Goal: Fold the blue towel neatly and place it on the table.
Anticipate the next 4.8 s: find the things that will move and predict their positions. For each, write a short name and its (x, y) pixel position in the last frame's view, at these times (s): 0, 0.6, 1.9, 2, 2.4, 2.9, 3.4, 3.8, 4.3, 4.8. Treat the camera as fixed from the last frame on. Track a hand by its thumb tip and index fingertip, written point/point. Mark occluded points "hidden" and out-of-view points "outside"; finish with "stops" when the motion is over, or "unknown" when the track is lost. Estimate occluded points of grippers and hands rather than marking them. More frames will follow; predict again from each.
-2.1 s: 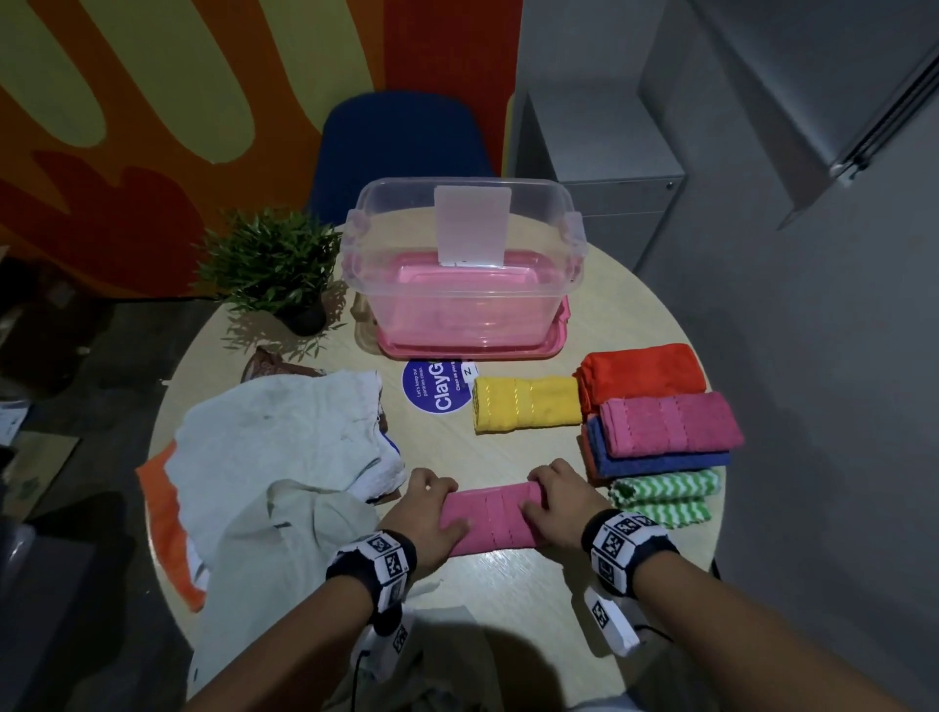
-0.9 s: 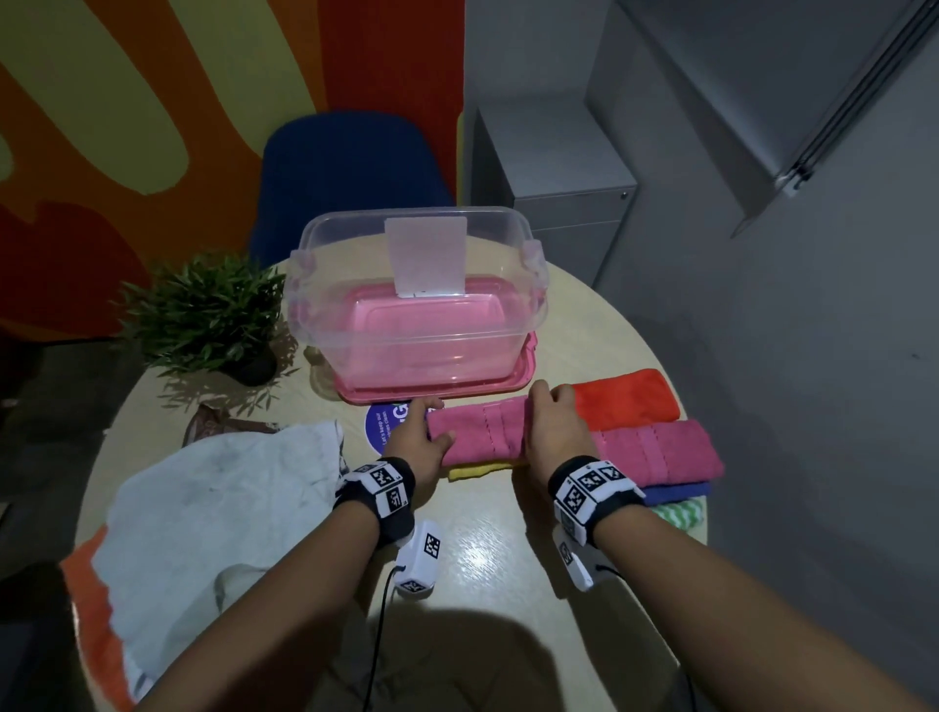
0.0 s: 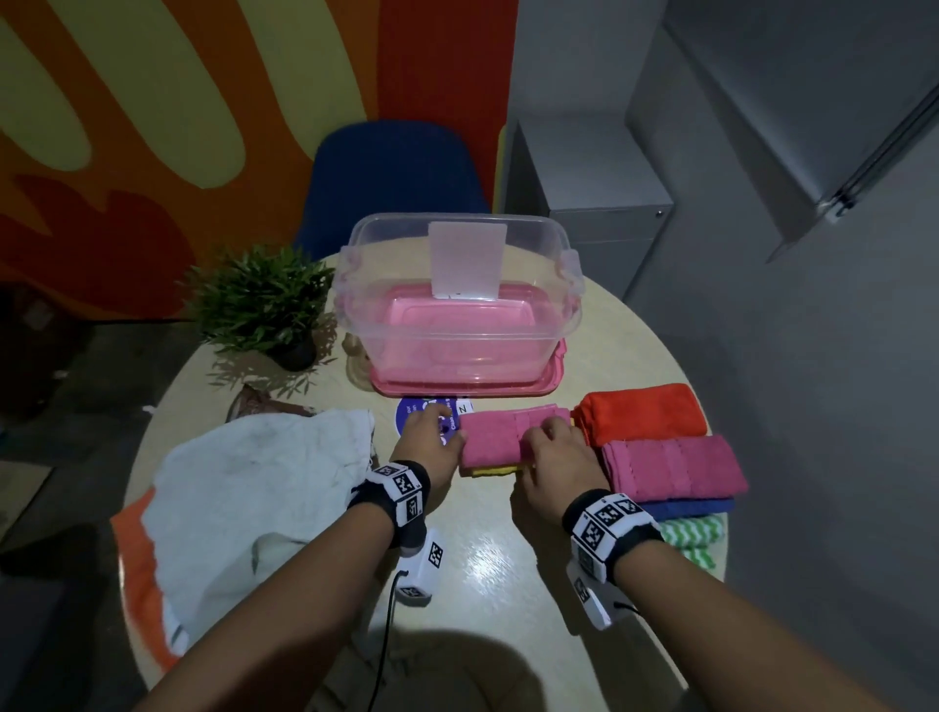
bright blue towel: hidden hidden (305, 500) (325, 524) (372, 591) (390, 613) (519, 594) (521, 514) (458, 616) outside
white towel: (257, 482) (279, 480) (381, 502) (402, 488) (463, 630) stops
left hand: (460, 429)/(449, 413) (285, 554)/(281, 528) (346, 546)/(385, 508) (381, 581)/(413, 560) (371, 589)/(370, 579) (380, 581)/(385, 554) (492, 535)/(476, 478) (319, 494)/(367, 460) outside/(270, 709) (430, 647)/(400, 586)
right hand: (527, 464)/(526, 436) (474, 587)/(465, 581) (406, 538)/(402, 453) (417, 550)/(386, 483) (494, 652)/(495, 634) (488, 620)/(482, 605) (536, 537)/(558, 526) (653, 480)/(643, 469) (636, 668)/(642, 668) (415, 659)/(423, 636)

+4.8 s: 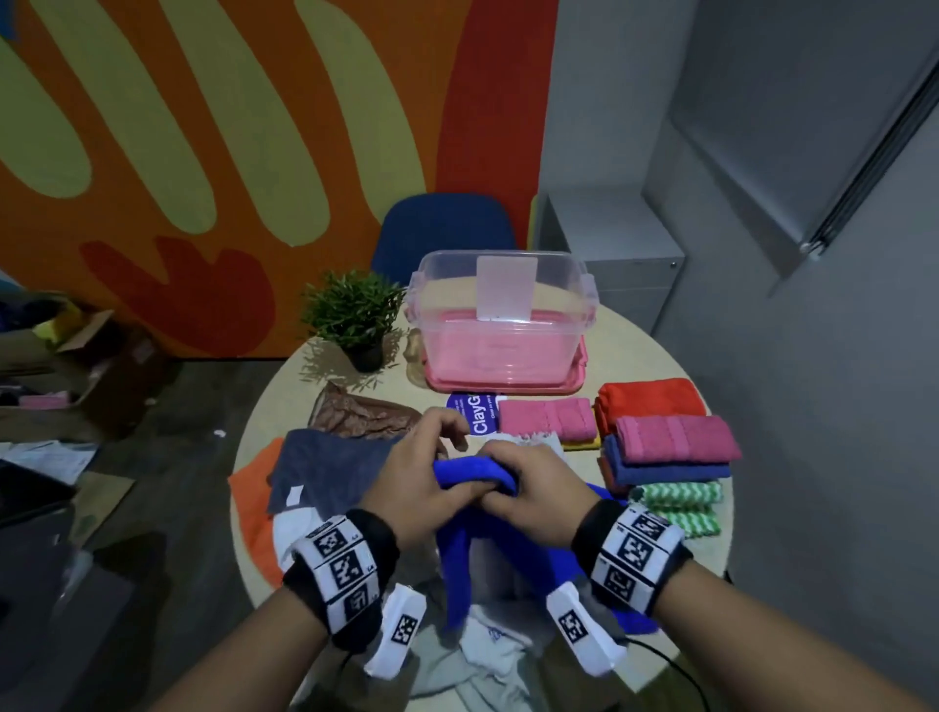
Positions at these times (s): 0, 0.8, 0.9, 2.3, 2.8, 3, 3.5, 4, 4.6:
bright blue towel: (491, 536) (451, 387) (434, 381) (404, 514) (394, 483) (389, 478) (392, 443) (430, 425) (459, 421)
left hand: (486, 484)/(468, 440) (338, 378)/(355, 336) (288, 343)/(315, 335) (320, 548)/(321, 545) (309, 473)/(295, 457) (336, 514)/(309, 535) (286, 493)/(290, 496) (273, 395)/(269, 396) (318, 403)/(324, 390)
right hand: (475, 498)/(481, 485) (467, 284)/(471, 286) (465, 267)/(466, 278) (495, 493)/(498, 498) (446, 426)/(456, 404) (466, 476)/(478, 468) (482, 424)/(482, 429) (534, 334)/(535, 324) (578, 363)/(575, 351)

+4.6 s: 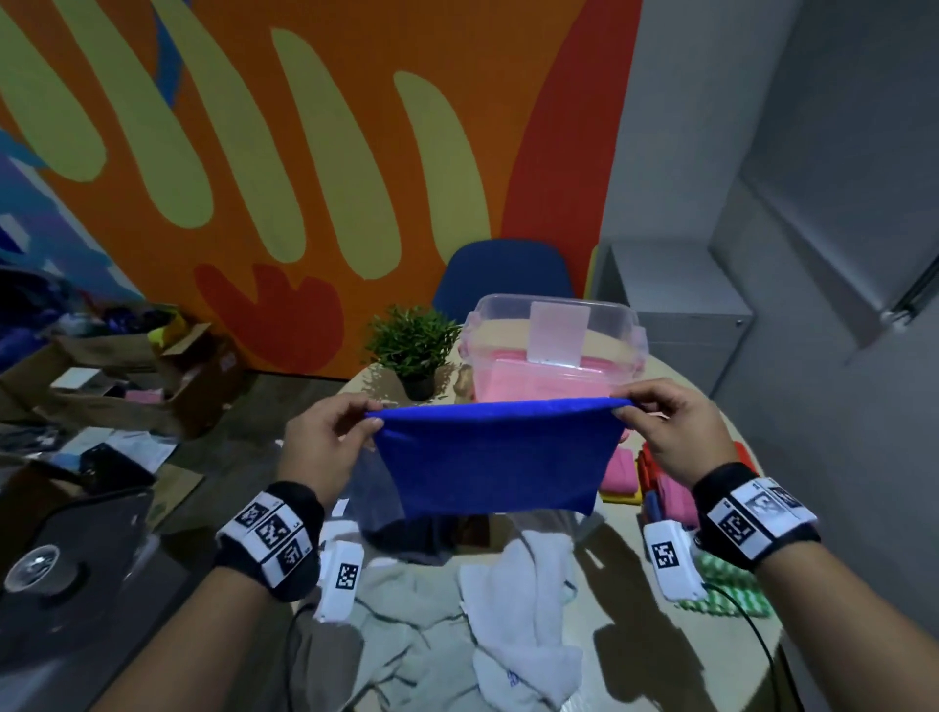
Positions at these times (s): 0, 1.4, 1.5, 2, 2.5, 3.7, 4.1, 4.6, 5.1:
bright blue towel: (496, 454) (474, 590) (473, 592) (508, 583) (674, 489) (656, 683) (637, 630) (642, 628) (651, 632)
left hand: (373, 421)/(381, 411) (351, 617)/(369, 623) (353, 610)/(372, 620) (497, 550)/(510, 508) (637, 495)/(659, 461) (618, 586)/(616, 573) (560, 565)/(557, 546) (586, 551)/(575, 551) (593, 546)/(593, 532)
right hand: (617, 412)/(613, 400) (593, 653)/(572, 650) (592, 658)/(575, 653) (560, 594)/(570, 593) (725, 494)/(727, 462) outside/(681, 706) (741, 670)/(721, 642) (735, 681)/(728, 669) (757, 685)/(752, 676)

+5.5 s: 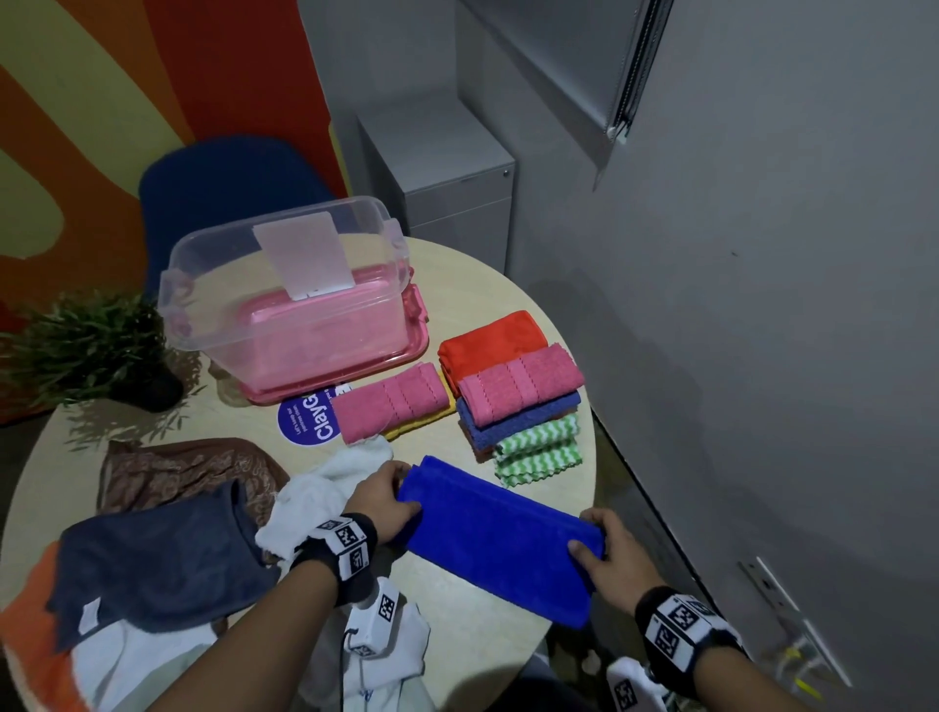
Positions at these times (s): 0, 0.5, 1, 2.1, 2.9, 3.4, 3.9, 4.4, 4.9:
bright blue towel: (496, 539) (500, 539) (467, 548) (469, 553) (460, 531) (455, 515) stops
left hand: (418, 496)/(411, 472) (434, 462)/(422, 445) (412, 543)/(433, 495) (454, 662)/(460, 582) (463, 566)/(461, 570) (418, 512)/(411, 495) (413, 520)/(418, 479) (438, 567)/(445, 540) (423, 511)/(425, 511)
right hand: (570, 543)/(577, 521) (570, 565)/(576, 560) (526, 605)/(512, 588) (526, 584)/(527, 584) (478, 550)/(480, 513) (495, 519)/(490, 483) (491, 556)/(480, 494) (500, 534)/(489, 530) (486, 509)/(484, 492)

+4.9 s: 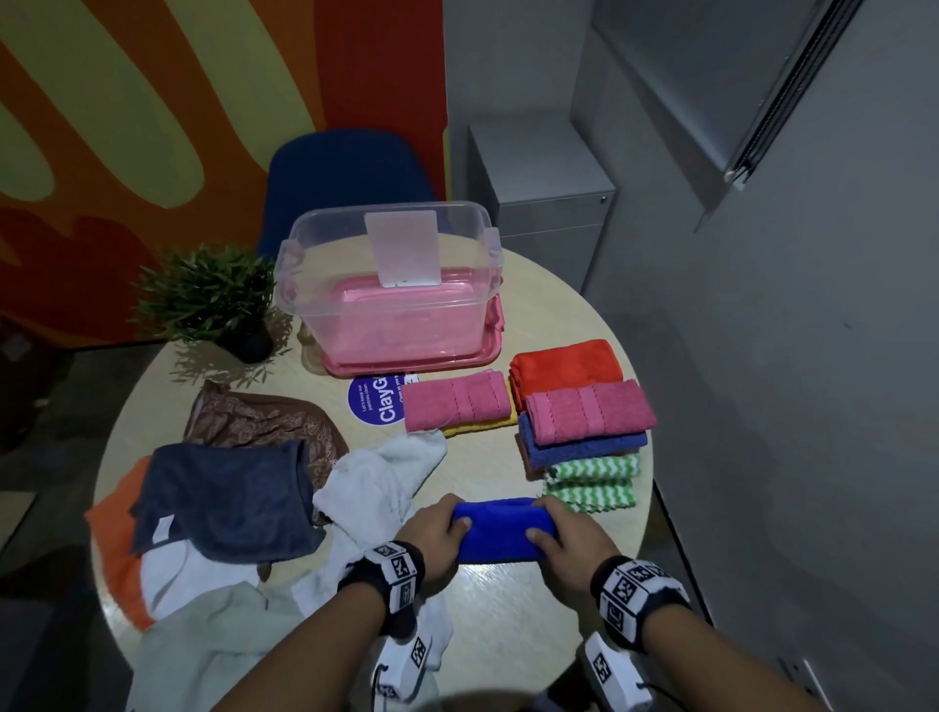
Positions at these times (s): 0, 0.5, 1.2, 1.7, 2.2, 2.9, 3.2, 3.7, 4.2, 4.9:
bright blue towel: (502, 530) (497, 531) (499, 536) (493, 532) (516, 517) (480, 485) (518, 477) (566, 360) (566, 363) (561, 372)
green and white zigzag cloth: (593, 483) (593, 483) (593, 483) (593, 483) (590, 484) (573, 493) stops
left hand: (467, 513)/(468, 514) (468, 516)/(475, 508) (493, 547)/(484, 493) (486, 534)/(478, 495) (501, 523)/(484, 513) (456, 479)/(455, 493) (486, 468)/(483, 452) (527, 361)/(540, 332) (532, 357)/(531, 342) (538, 372)/(530, 346)
right hand: (529, 528)/(529, 510) (529, 535)/(517, 500) (532, 554)/(492, 498) (524, 536)/(502, 502) (592, 526)/(587, 488) (580, 508)/(566, 492) (546, 462)/(549, 426) (603, 351)/(592, 346) (600, 351)/(609, 336) (592, 373)/(584, 357)

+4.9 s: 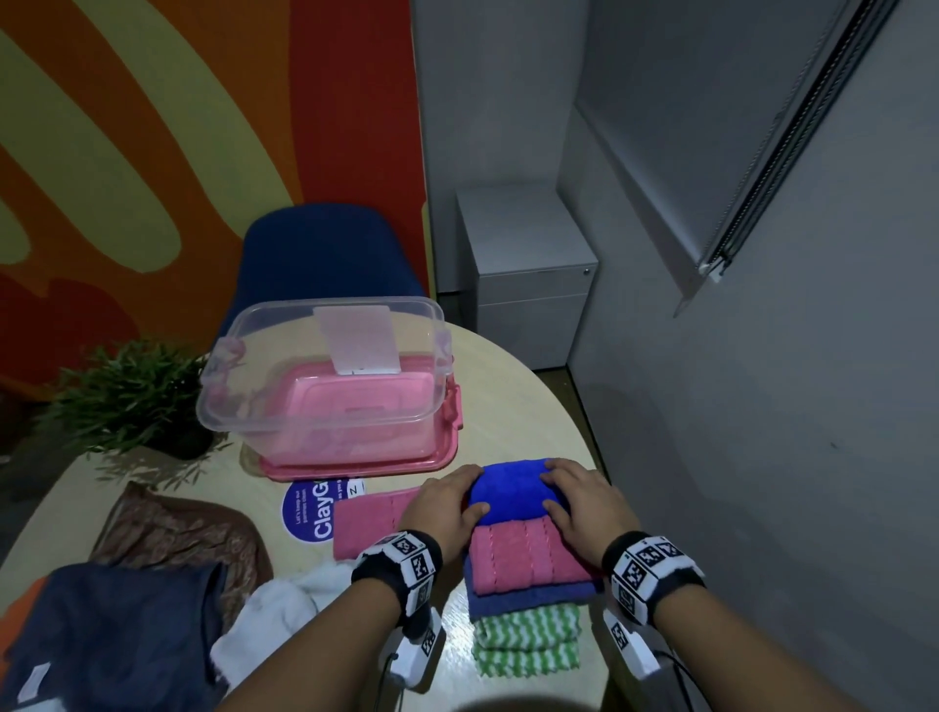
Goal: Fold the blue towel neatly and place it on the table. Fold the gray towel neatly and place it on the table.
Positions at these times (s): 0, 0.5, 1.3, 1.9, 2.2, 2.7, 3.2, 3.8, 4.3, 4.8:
dark gray towel: (120, 636) (120, 636) (120, 636) (120, 636) (120, 636) (120, 636) (120, 636) (133, 635) (135, 624) (154, 616)
white towel: (274, 617) (274, 617) (274, 617) (274, 617) (274, 617) (274, 617) (274, 617) outside outside outside
left hand: (484, 497)/(479, 462) (487, 481)/(481, 443) (483, 490)/(477, 472) (480, 487)/(475, 458) (491, 476)/(477, 444) (475, 471)/(469, 450) (342, 559)/(348, 539) outside/(194, 693) (173, 682)/(175, 686) (102, 650)/(125, 625)
right hand: (545, 499)/(539, 476) (541, 500)/(542, 451) (538, 495)/(531, 458) (537, 492)/(534, 452) (533, 498)/(544, 441) (545, 506)/(568, 439) (463, 570)/(477, 515) outside/(258, 693) outside/(261, 686) (136, 666)/(178, 544)

